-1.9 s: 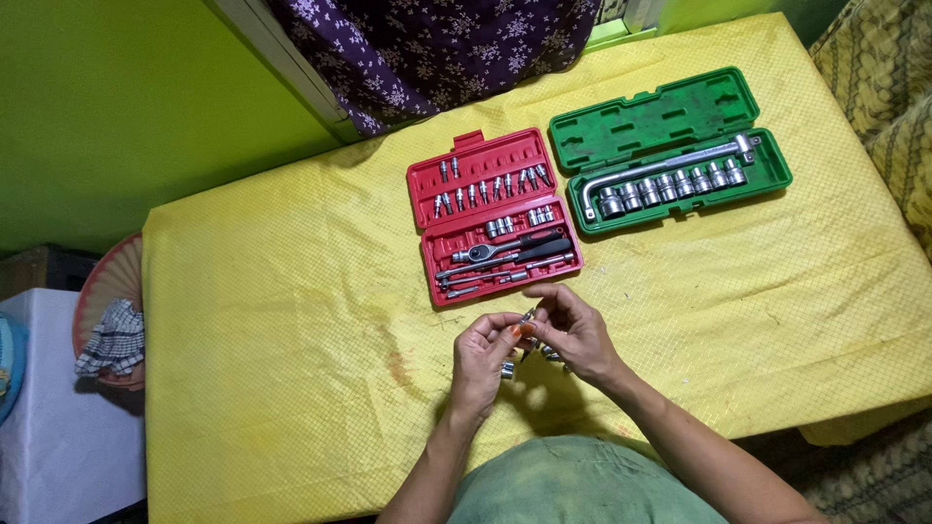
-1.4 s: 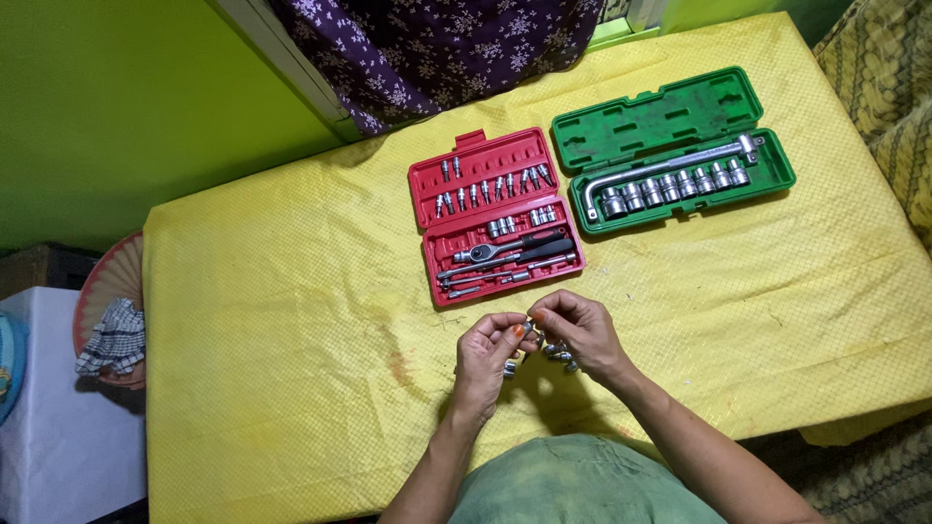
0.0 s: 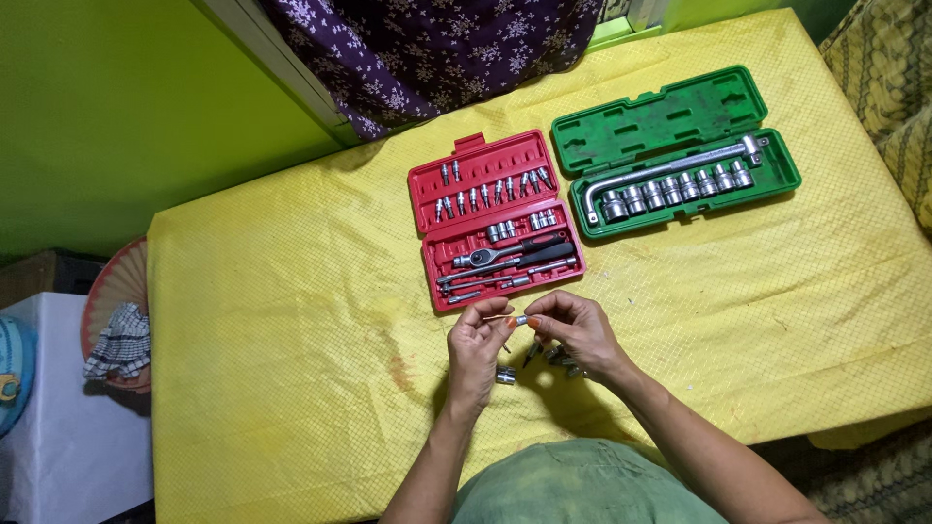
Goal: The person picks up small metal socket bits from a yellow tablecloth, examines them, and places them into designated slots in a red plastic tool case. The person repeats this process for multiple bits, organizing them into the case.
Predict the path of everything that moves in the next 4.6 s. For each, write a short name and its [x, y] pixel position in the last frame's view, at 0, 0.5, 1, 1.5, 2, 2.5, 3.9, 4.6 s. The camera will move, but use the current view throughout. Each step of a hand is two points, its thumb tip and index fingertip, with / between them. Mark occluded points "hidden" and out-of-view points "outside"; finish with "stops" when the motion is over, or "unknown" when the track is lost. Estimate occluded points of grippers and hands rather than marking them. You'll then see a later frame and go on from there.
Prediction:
small chrome socket bit: [520, 320] [513, 289] [489, 207] [464, 172] stops
small chrome socket bit: hidden [544, 339] [544, 339] [544, 339] [544, 339] [544, 339] hidden [558, 355]
left hand: [512, 323]/[506, 307] [506, 297]/[503, 280] [473, 219]/[478, 206] [457, 204]/[461, 184] [460, 214]/[461, 190] [494, 293]/[502, 278] [549, 353]/[546, 347] [555, 367]/[561, 353]
right hand: [532, 319]/[527, 316] [523, 299]/[518, 285] [495, 203]/[490, 189] [464, 170]/[462, 159] [479, 175]/[469, 165] [548, 271]/[541, 264] [555, 345]/[547, 337] [565, 341]/[558, 342]

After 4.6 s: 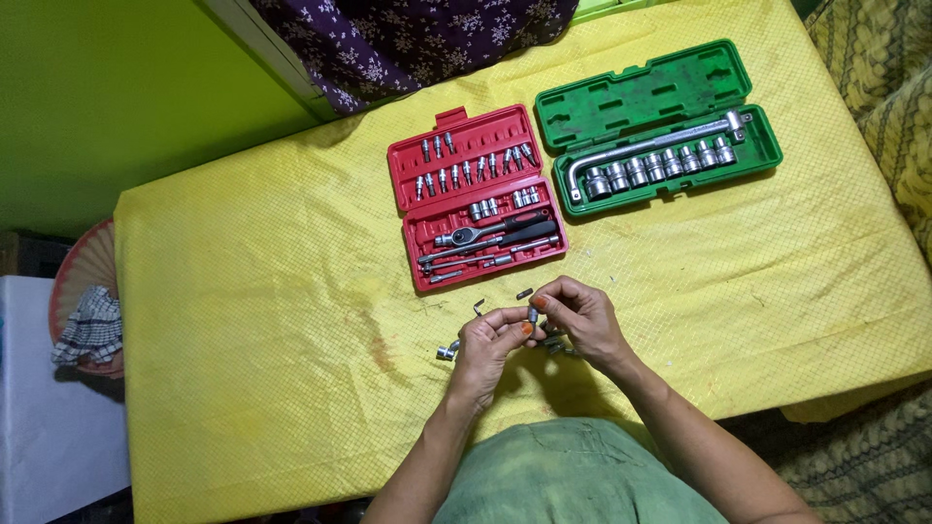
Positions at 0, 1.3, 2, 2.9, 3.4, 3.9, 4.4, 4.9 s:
left hand: [530, 326]/[537, 313] [535, 333]/[553, 330] [527, 331]/[549, 326] [534, 331]/[540, 340] [531, 330]/[544, 345] [536, 329]/[553, 346] [535, 334]/[545, 337] [537, 334]/[534, 326]
right hand: [540, 300]/[534, 301] [547, 298]/[532, 311] [548, 322]/[537, 317] [543, 310]/[538, 315] [539, 313]/[535, 316] [547, 314]/[536, 315] [552, 304]/[549, 317] [544, 315]/[531, 316]

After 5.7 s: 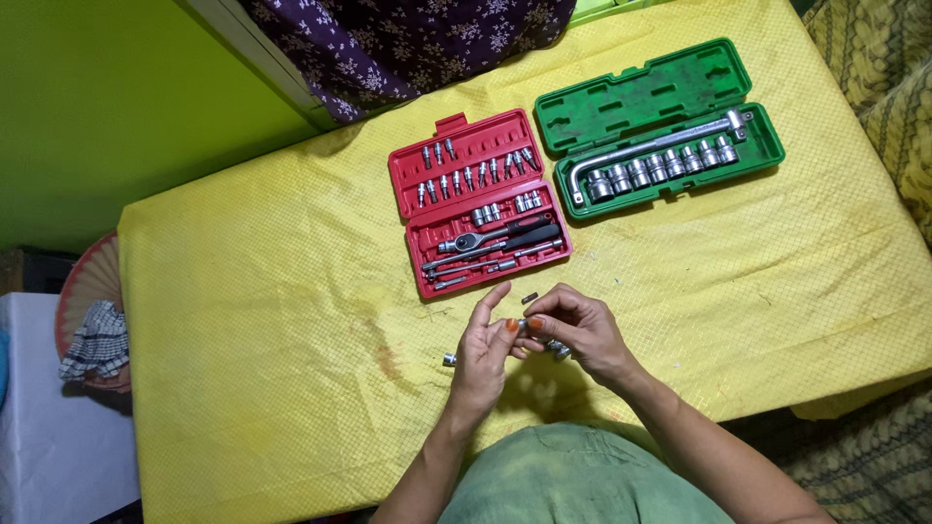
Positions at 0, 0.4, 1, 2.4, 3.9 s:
small chrome socket bit: [523, 325] [526, 320] [523, 317] [518, 311] [457, 160]
left hand: [513, 322]/[509, 289] [525, 330]/[525, 319] [521, 325]/[520, 313] [516, 316]/[515, 306] [457, 194]/[452, 164]
right hand: [534, 320]/[529, 317] [540, 317]/[534, 311] [540, 314]/[532, 310] [533, 313]/[529, 306] [462, 162]/[454, 148]

